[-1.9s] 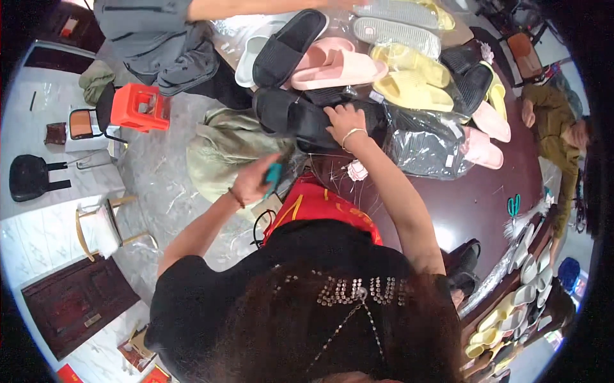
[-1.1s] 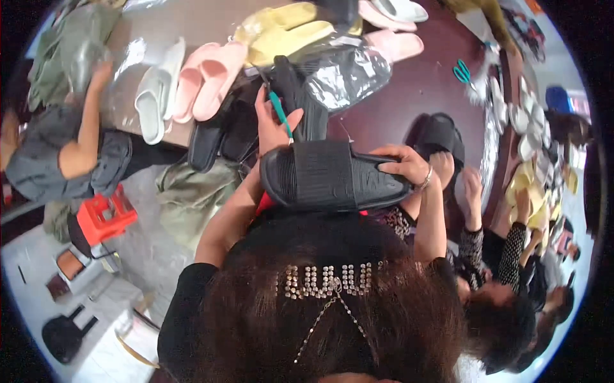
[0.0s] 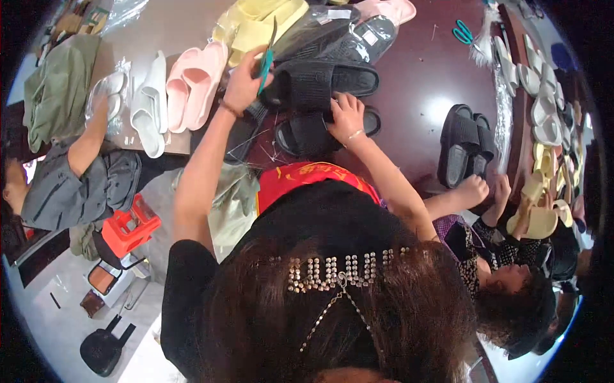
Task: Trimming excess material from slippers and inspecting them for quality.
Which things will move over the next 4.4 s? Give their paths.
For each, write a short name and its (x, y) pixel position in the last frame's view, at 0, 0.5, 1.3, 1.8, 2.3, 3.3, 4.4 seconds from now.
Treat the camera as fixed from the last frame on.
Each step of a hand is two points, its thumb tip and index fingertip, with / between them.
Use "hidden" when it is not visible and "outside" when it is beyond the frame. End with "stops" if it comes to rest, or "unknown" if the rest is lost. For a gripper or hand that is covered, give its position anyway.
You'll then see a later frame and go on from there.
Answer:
teal-handled scissors: (266, 62) (304, 130) (338, 144) (175, 142) (151, 78) (239, 103) (314, 141)
black slipper: (321, 132) (348, 100) (414, 92) (458, 90) stops
black slipper: (321, 84) (393, 90) (445, 67) (433, 60) (439, 58) stops
white slipper: hidden hidden (155, 87) (155, 87) (157, 87) (274, 78) (372, 114)
white slipper: hidden hidden (184, 82) (184, 82) (191, 72) (325, 70) (413, 120)
left hand: (272, 77)/(267, 49) (309, 145)/(310, 110) (330, 151)/(338, 129) (190, 144)/(164, 135) (156, 80)/(135, 76) (245, 105)/(224, 87) (313, 148)/(312, 124)
right hand: (333, 117)/(331, 100) (376, 115)/(386, 108) (441, 80)/(441, 85) (436, 55)/(448, 60) (255, 101)/(250, 95) (321, 112)/(330, 92) (398, 131)/(399, 126)

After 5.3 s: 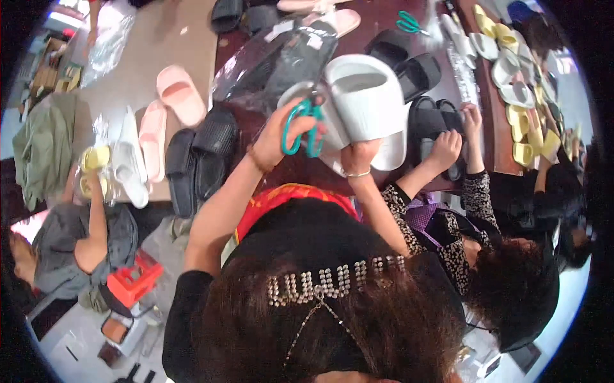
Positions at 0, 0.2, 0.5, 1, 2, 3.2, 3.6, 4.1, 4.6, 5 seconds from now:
teal-handled scissors: (303, 124) (259, 123) (276, 158) (296, 163) (293, 177) (285, 171) stops
white slipper: (312, 120) (319, 123) (324, 136) (326, 134) (326, 134) (327, 134) (325, 131) (324, 128) (319, 135) (289, 125)
white slipper: (369, 105) (368, 109) (363, 128) (367, 131) (360, 141) (367, 124) (362, 125) (364, 108) (353, 121) (354, 113)
clear plastic bag of black slippers: (278, 65) (278, 65) (278, 65) (278, 65) (278, 65) (278, 65) (273, 67) (238, 65) stops
left hand: (311, 123)/(318, 108) (279, 115)/(280, 101) (280, 165)/(278, 148) (296, 164)/(289, 145) (291, 173)/(289, 154) (241, 181)/(235, 154) (268, 106)/(266, 109) (210, 76)/(212, 71) (330, 106)/(319, 89) (277, 118)/(269, 108)
right hand: (344, 130)/(351, 112) (346, 132)/(352, 120) (344, 132)/(347, 127) (342, 158)/(344, 152) (292, 169)/(294, 163) (344, 131)/(355, 131) (343, 127)/(353, 130) (344, 125)/(352, 127) (363, 132)/(375, 125) (365, 130)/(362, 125)

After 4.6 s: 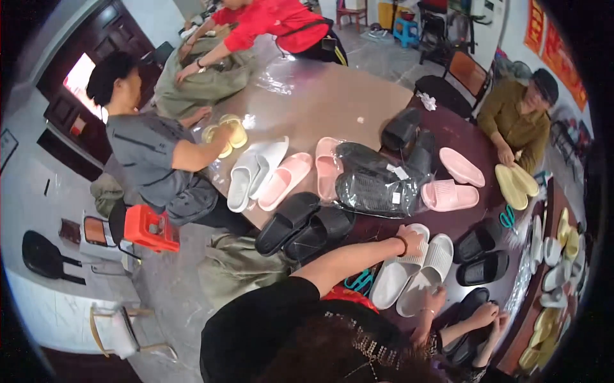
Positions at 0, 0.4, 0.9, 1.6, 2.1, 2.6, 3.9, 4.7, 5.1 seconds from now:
teal-handled scissors: (360, 282) (360, 282) (360, 282) (360, 282) (360, 282) (360, 282) (360, 282) (359, 270) (335, 276)
white slipper: (399, 268) (391, 248) (405, 252) (414, 262) (415, 273) (464, 301) stops
white slipper: (428, 273) (433, 267) (468, 243) (461, 246) (461, 262) (483, 289) (486, 279) stops
black slipper: (287, 223) (287, 223) (287, 223) (287, 223) (287, 223) (289, 220) (397, 225) (400, 240) (400, 240)
black slipper: (319, 235) (319, 235) (319, 235) (319, 235) (319, 235) (319, 235) (423, 263) (422, 272) (424, 273)
left hand: (421, 252)/(422, 236) (387, 237)/(386, 227) (366, 236)/(365, 237) (393, 257)/(392, 257) (402, 278)/(409, 275) (313, 232)/(305, 215) (402, 240)/(407, 225) (353, 273)/(364, 258) (327, 276)/(344, 268)
right hand: (428, 285)/(439, 285) (430, 284)/(430, 280) (429, 261)/(440, 257) (410, 278)/(425, 265) (435, 280)/(433, 270) (476, 307)/(472, 298) (420, 268)/(431, 264) (419, 283)/(435, 283) (425, 282)/(443, 282)

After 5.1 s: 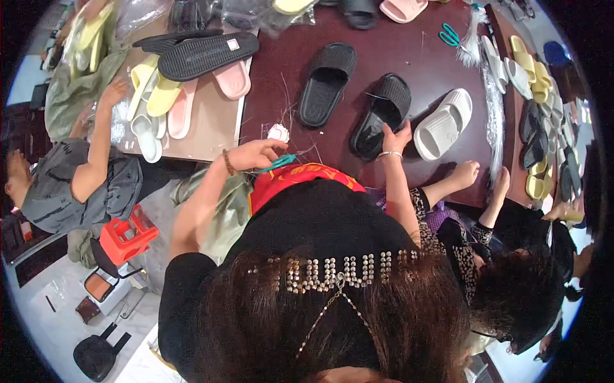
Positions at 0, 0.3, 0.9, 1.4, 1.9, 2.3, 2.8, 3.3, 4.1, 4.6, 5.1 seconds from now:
teal-handled scissors: (278, 163) (290, 137) (333, 126) (279, 90) (279, 92) (268, 92) stops
black slipper: (327, 84) (327, 84) (327, 84) (327, 84) (327, 84) (334, 96) (315, 60) (326, 128) (346, 116) (372, 101) (417, 97)
black slipper: (381, 116) (383, 113) (381, 110) (377, 114) (377, 114) (377, 114) (375, 130) (377, 113) (393, 111) (414, 82) (427, 73)
left hand: (271, 168)/(286, 148) (303, 140)/(306, 131) (341, 131)/(340, 129) (282, 94)/(275, 84) (277, 85)/(274, 79) (360, 86)/(365, 63) (308, 42)/(302, 42) (287, 101)/(292, 102) (319, 90)/(325, 96) (358, 86)/(359, 91) (273, 96)/(274, 91)
right hand: (386, 125)/(407, 119) (362, 101)/(370, 86) (360, 118)/(362, 116) (284, 183)/(286, 178) (257, 199)/(254, 193) (293, 164)/(287, 159) (402, 93)/(404, 100) (392, 102)/(396, 108) (409, 102)/(408, 101) (397, 95)/(387, 93) (382, 76)/(392, 75)

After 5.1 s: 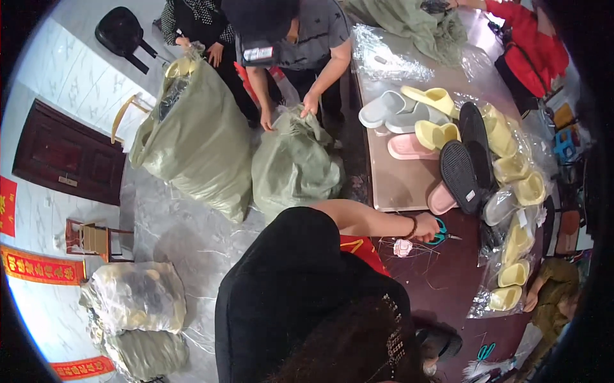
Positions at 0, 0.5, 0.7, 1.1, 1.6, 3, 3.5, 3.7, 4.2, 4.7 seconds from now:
black slipper: (460, 176) (460, 176) (461, 173) (493, 175) (475, 194) (439, 288) (420, 303) (423, 306) (434, 306) (434, 306)
black slipper: (475, 139) (475, 139) (475, 139) (472, 129) (434, 173) (443, 223) (453, 270) stops
left hand: (433, 234)/(435, 234) (418, 180)/(420, 169) (443, 162)/(440, 156) (483, 164)/(486, 160) (460, 154)/(461, 165) (427, 231)/(433, 221) (433, 256)/(441, 249) (423, 238)/(428, 237) (429, 233)/(439, 230) (432, 237)/(447, 225)
right hand: (446, 310)/(447, 316) (443, 349)/(449, 358) (428, 333)/(435, 337) (436, 266)/(456, 274) (466, 225)/(484, 222) (436, 296)/(438, 293) (412, 308)/(414, 312) (412, 312)/(417, 322) (421, 275)/(429, 276) (443, 259)/(446, 258)

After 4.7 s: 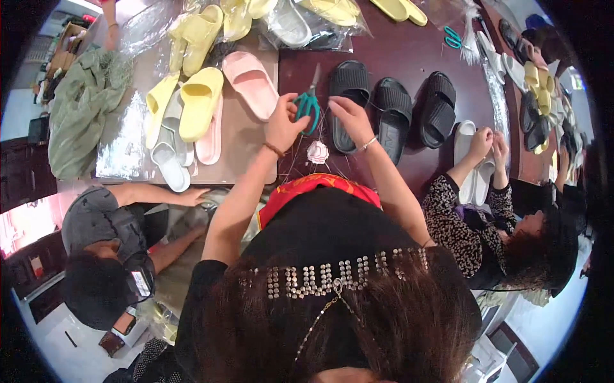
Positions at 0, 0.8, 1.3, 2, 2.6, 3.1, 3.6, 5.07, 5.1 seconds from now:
teal-handled scissors: (308, 105) (326, 100) (247, 102) (290, 141) (295, 141) (293, 153) (289, 158) (286, 160) (280, 159)
black slipper: (391, 119) (391, 119) (391, 119) (391, 119) (394, 118) (397, 106) (381, 102) (385, 115) (388, 116)
black slipper: (348, 101) (348, 101) (348, 101) (348, 101) (348, 101) (357, 97) (350, 102) (356, 133) (358, 136)
left hand: (307, 119)/(295, 99) (305, 112)/(302, 93) (255, 110)/(244, 83) (295, 151)/(298, 121) (302, 138)/(303, 121) (304, 151)/(300, 131) (297, 154)/(293, 137) (295, 156)/(286, 139) (291, 155)/(281, 137)
right hand: (335, 107)/(335, 100) (340, 103)/(350, 86) (332, 130)/(334, 115) (354, 139)/(355, 126) (376, 119)/(380, 107) (378, 107)/(391, 106) (362, 97)/(373, 97) (370, 116)/(376, 111) (374, 117)/(380, 111)

